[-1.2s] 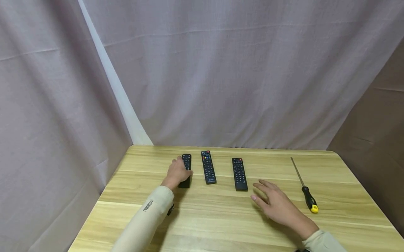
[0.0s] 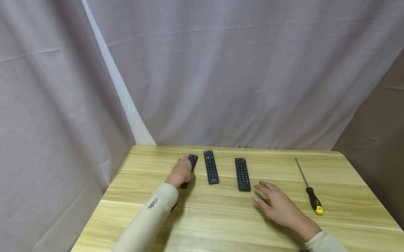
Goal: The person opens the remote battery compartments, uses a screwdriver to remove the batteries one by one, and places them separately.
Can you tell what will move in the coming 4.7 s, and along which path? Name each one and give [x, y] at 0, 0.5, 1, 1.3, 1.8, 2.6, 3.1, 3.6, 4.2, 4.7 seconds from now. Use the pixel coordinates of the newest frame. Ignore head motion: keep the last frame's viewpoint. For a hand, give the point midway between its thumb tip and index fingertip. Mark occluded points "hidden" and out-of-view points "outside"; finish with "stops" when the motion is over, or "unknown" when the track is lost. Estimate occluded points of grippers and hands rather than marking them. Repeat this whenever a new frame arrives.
black remote control: [189, 171] [189, 171] [188, 168] [187, 167] [183, 167] [182, 167] [185, 170] [187, 170] [195, 172] [199, 174]
black battery cover: hidden hidden hidden hidden hidden [193, 177] [197, 178] [198, 179] [206, 181] [211, 182]
left hand: [197, 166] [197, 167] [195, 166] [193, 166] [190, 164] [192, 165] [196, 168] [197, 167] [202, 168] [206, 169]

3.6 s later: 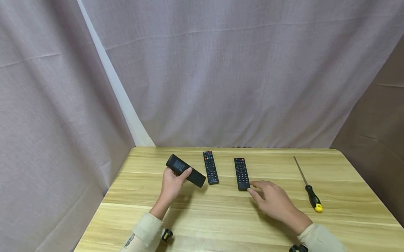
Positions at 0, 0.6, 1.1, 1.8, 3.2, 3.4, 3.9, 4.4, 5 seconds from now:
black remote control: [186, 171] [194, 173] [198, 174] [199, 173] stops
black battery cover: [198, 179] [206, 181] [211, 182] [213, 182] [216, 184] stops
left hand: [196, 168] [202, 168] [206, 170] stops
right hand: [255, 185] [238, 184] [222, 180] [213, 184] [215, 187] stops

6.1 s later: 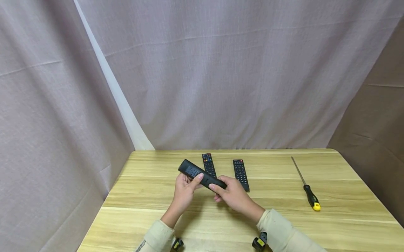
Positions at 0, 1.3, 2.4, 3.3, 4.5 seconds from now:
black remote control: [201, 175] [190, 175] [176, 176] [164, 179] [158, 179]
black battery cover: [218, 183] [219, 184] [222, 186] [221, 188] [198, 194]
left hand: [208, 172] [199, 173] [184, 173] [172, 174] [166, 176]
right hand: [217, 185] [219, 183] [224, 185] [222, 186] [209, 198]

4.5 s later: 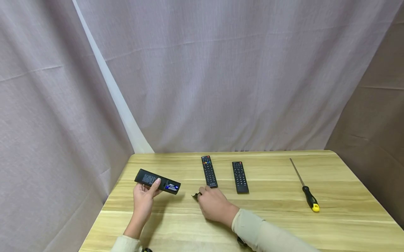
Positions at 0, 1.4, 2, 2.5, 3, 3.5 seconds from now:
black battery cover: [198, 196] [194, 187] stops
right hand: [208, 200] [204, 195] [204, 193] [203, 189] [203, 190] [212, 184]

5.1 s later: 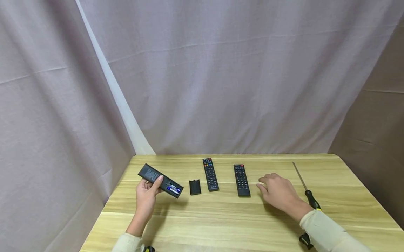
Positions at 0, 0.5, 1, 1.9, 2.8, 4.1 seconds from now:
screwdriver with black and yellow handle: [307, 191] [307, 191] [307, 191] [306, 191] [303, 192] [268, 181]
right hand: [264, 183] [278, 184] [298, 186] [312, 198] [312, 199] [277, 187]

